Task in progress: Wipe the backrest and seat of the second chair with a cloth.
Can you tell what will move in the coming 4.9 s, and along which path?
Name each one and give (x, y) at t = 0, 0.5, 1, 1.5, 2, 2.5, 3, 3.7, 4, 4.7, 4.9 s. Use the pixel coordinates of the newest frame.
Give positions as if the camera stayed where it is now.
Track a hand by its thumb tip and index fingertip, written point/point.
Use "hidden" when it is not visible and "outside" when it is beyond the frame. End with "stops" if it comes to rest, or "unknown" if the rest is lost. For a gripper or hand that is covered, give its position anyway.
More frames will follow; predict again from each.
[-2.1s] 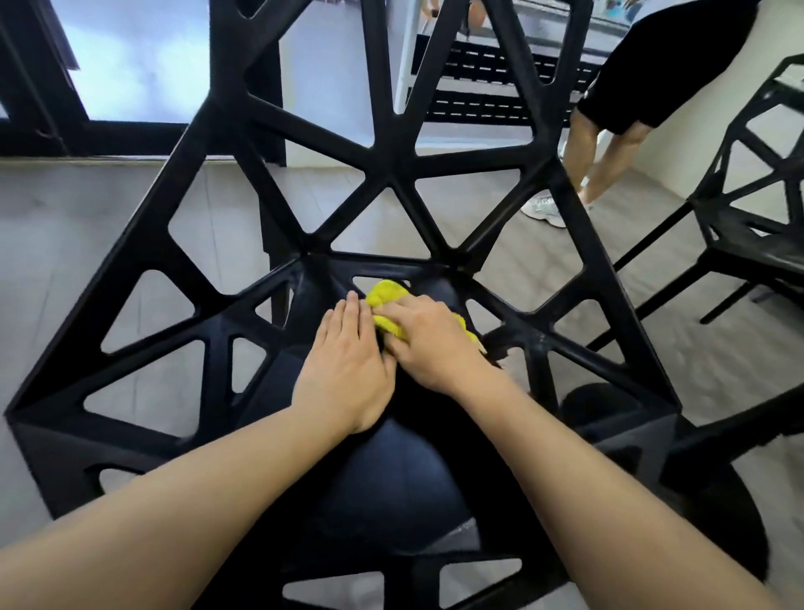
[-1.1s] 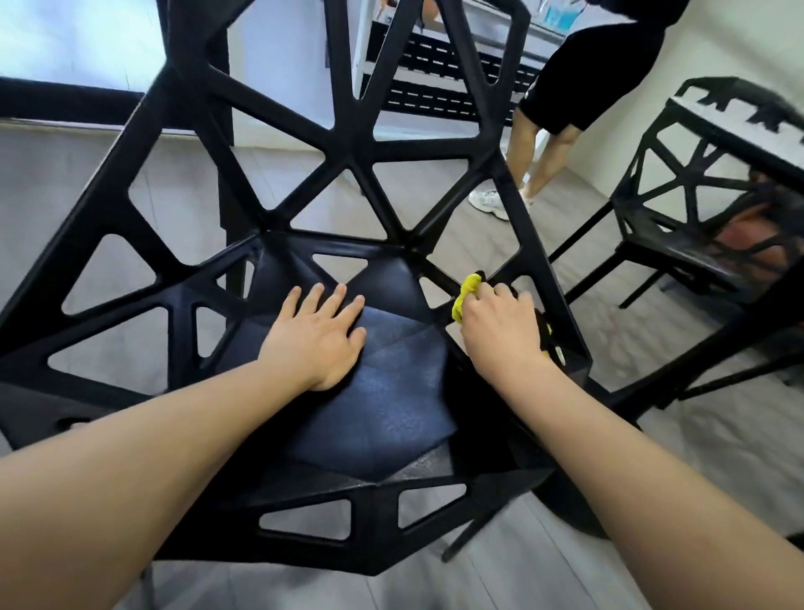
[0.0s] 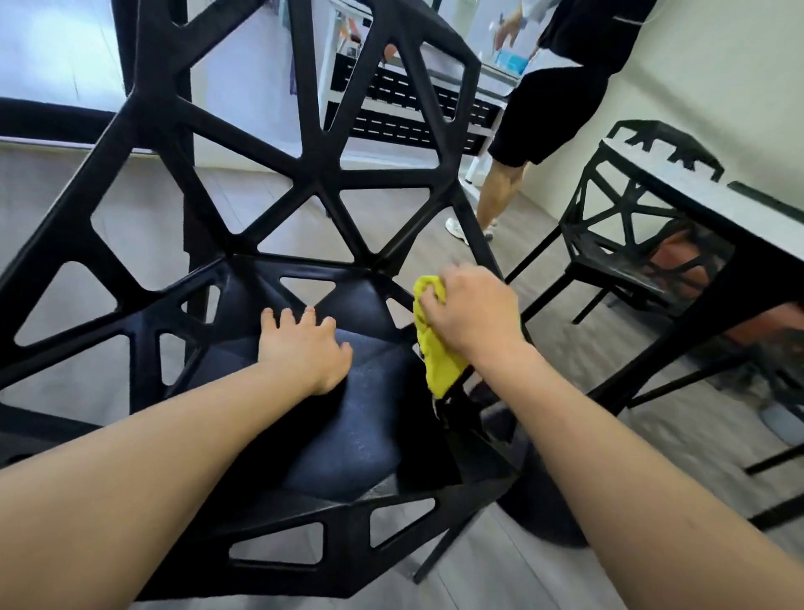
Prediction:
yellow cloth with black trim: (436, 333) (406, 330) (513, 239) (490, 272) (449, 299) (405, 344) (377, 296) (434, 316) (456, 362) (397, 474) (274, 529)
left hand: (347, 340)/(327, 322) (355, 348)/(327, 314) (354, 345)/(328, 310) (357, 346)/(330, 310) (359, 345)/(330, 308) (354, 343)/(329, 310) (350, 340)/(333, 306) (347, 338)/(330, 320) (346, 340)/(328, 326) (268, 440)/(282, 419) (245, 434)/(263, 419)
right hand: (430, 284)/(447, 291) (380, 357)/(386, 315) (519, 226)/(537, 219) (472, 275)/(499, 262) (422, 329)/(432, 318) (378, 359)/(393, 356) (367, 296)/(370, 282) (443, 337)/(436, 309) (446, 374)/(443, 349) (394, 493)/(404, 443) (258, 564)/(270, 504)

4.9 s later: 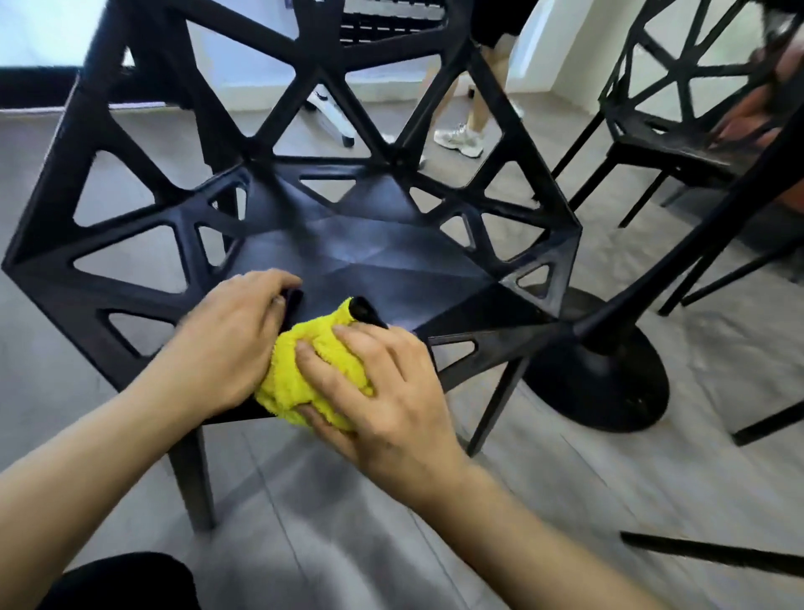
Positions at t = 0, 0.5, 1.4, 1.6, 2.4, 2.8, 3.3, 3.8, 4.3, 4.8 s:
yellow cloth with black trim: (314, 367) (468, 324) (553, 220) (541, 244) (207, 303) (243, 185) (189, 200) (133, 132) (219, 172) (316, 188)
left hand: (278, 299)/(295, 292) (419, 293)/(421, 270) (428, 297)/(429, 266) (427, 297)/(427, 267) (40, 200)/(91, 213) (57, 204)/(100, 237) (49, 201)/(89, 241) (42, 199)/(68, 255) (43, 202)/(72, 254) (285, 207)/(281, 163)
right hand: (305, 394)/(308, 347) (468, 329)/(480, 298) (562, 211)/(580, 197) (535, 238)/(543, 223) (186, 285)/(180, 248) (246, 170)/(258, 170) (182, 172)/(184, 174) (123, 103)/(114, 89) (220, 147)/(221, 109) (306, 204)/(303, 178)

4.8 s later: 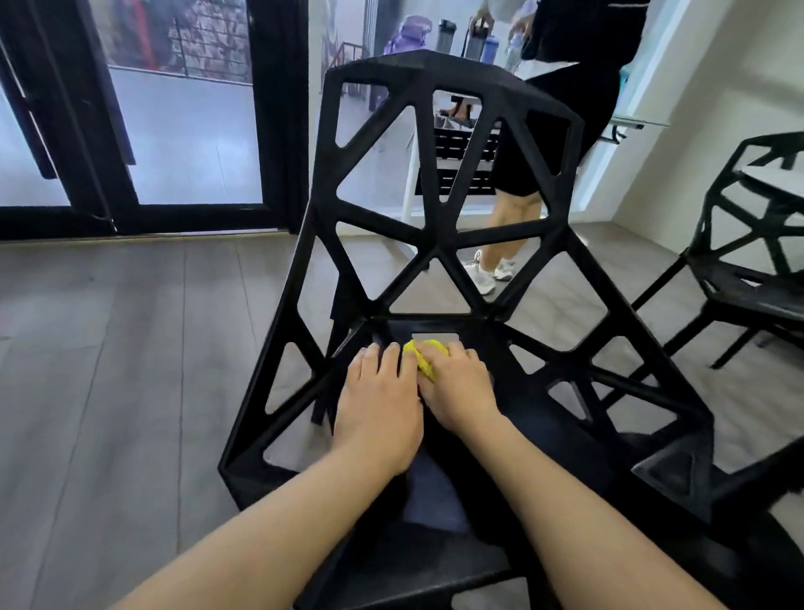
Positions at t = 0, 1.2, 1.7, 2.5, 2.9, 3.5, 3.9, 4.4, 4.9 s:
yellow cloth with black trim: (427, 355) (409, 262) (391, 288) (468, 313) (405, 327) (507, 396) (294, 487) (461, 522) (654, 479)
left hand: (409, 389)/(408, 345) (424, 381)/(416, 341) (425, 382)/(415, 343) (426, 385)/(413, 345) (386, 378)/(379, 350) (264, 357)/(277, 349) (258, 359)/(279, 349) (259, 360)/(281, 353) (265, 359)/(284, 350)
right hand: (417, 371)/(415, 343) (401, 274)/(415, 254) (392, 302)/(395, 278) (462, 323)/(471, 309) (407, 338)/(396, 319) (514, 411)/(494, 388) (267, 521)/(284, 457) (434, 550)/(453, 491) (648, 485)/(645, 452)

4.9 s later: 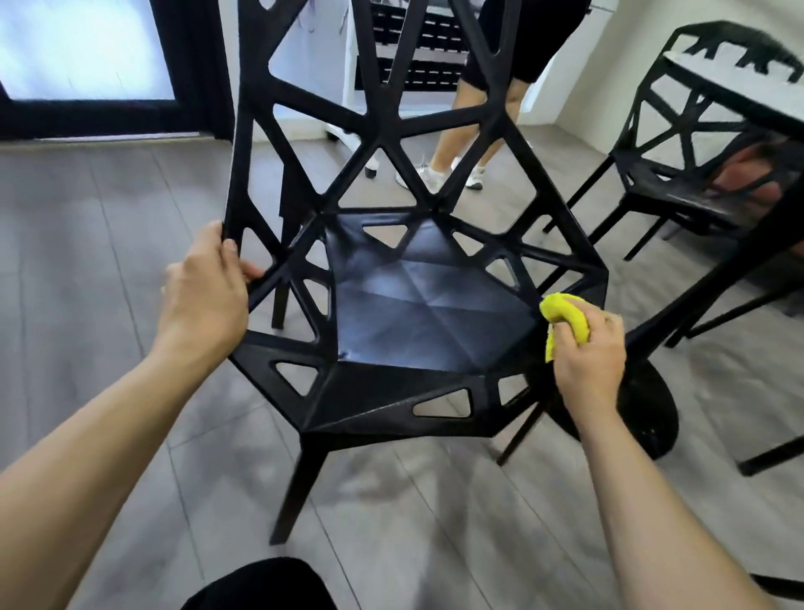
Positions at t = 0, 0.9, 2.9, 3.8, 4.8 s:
yellow cloth with black trim: (564, 322) (456, 273) (398, 212) (333, 276) outside
black geometric lattice chair: (392, 258) (392, 258) (392, 258) (392, 258) (406, 213)
left hand: (230, 241)/(246, 234) (239, 268)/(249, 256) outside outside outside
right hand: (559, 326)/(559, 304) (457, 295)/(454, 269) (405, 198)/(417, 210) (350, 259)/(368, 273) outside

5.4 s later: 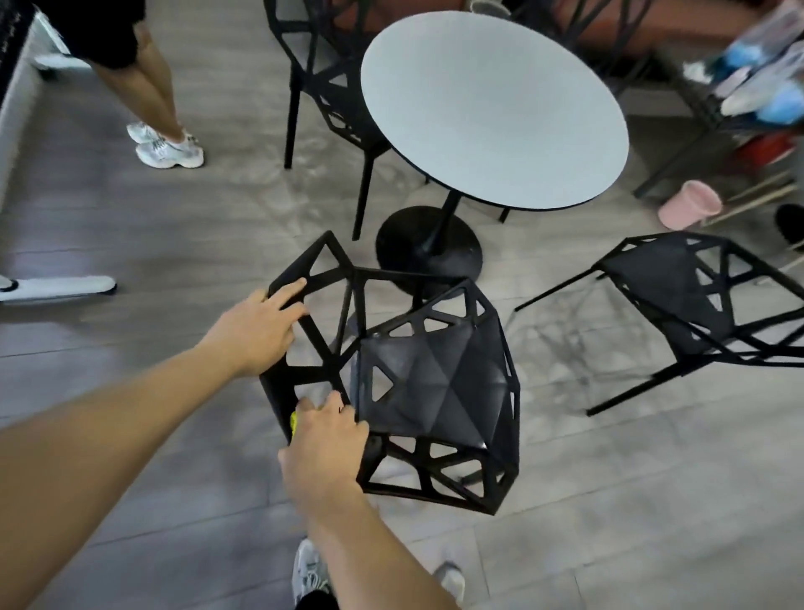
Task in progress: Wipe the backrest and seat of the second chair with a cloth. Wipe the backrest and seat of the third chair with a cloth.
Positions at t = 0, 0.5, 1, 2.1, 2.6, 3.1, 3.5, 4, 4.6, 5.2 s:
yellow cloth with black trim: (298, 425) (325, 492) outside (552, 478) (529, 448) (347, 301) (299, 149) (281, 62) (309, 79) (323, 119)
black geometric lattice chair: (400, 384) (404, 401) (423, 440) (428, 387) (431, 390) (450, 384) (450, 384) (450, 384) hidden hidden
left hand: (293, 325)/(310, 306) (294, 386)/(295, 358) (370, 563)/(333, 527) (418, 485)/(403, 466) (387, 459)/(389, 443) (197, 285)/(216, 270) (168, 126)/(183, 113) (196, 56)/(206, 42) (270, 56)/(277, 56) (313, 92)/(308, 102)
right hand: (296, 441)/(308, 411) (323, 515)/(332, 468) outside/(437, 597) (558, 504)/(540, 473) (524, 461)/(505, 413) (345, 308)/(341, 251) (300, 157)/(292, 106) (280, 69)/(276, 28) (310, 82)/(309, 61) (327, 110)/(324, 108)

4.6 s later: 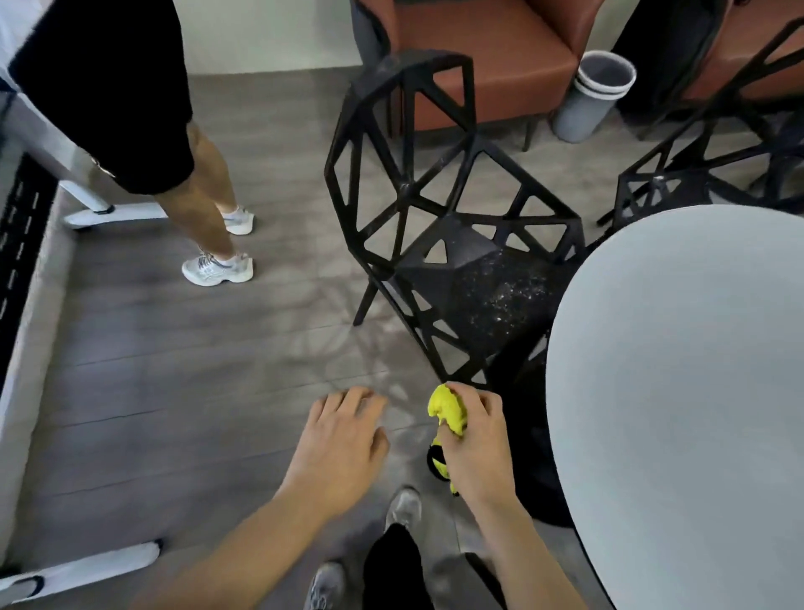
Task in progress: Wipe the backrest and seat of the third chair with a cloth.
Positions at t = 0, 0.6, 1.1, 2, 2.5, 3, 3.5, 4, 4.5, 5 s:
yellow cloth with black trim: (445, 428) (440, 389) (412, 402) (469, 333) (482, 316) (488, 320) (471, 367) (438, 323) (421, 46) (319, 59)
black geometric lattice chair: (452, 258) (448, 262) (441, 267) (403, 271) (388, 271) (384, 278) (379, 290) (385, 284) stops
left hand: (381, 428)/(388, 401) (419, 340)/(411, 348) (394, 342)/(392, 350) (312, 324)/(315, 327) (284, 310)/(288, 307) (276, 319)/(275, 307) (257, 307)/(261, 290) (284, 227)/(277, 202) (325, 74)/(328, 93) (322, 91)/(325, 99)
right hand: (444, 425)/(441, 388) (443, 366)/(438, 362) (416, 379)/(408, 371) (482, 311)/(482, 315) (497, 292)/(530, 280) (502, 295)/(520, 293) (488, 342)/(503, 343) (452, 307)/(460, 299) (421, 30)/(435, 12) (314, 45)/(334, 56)

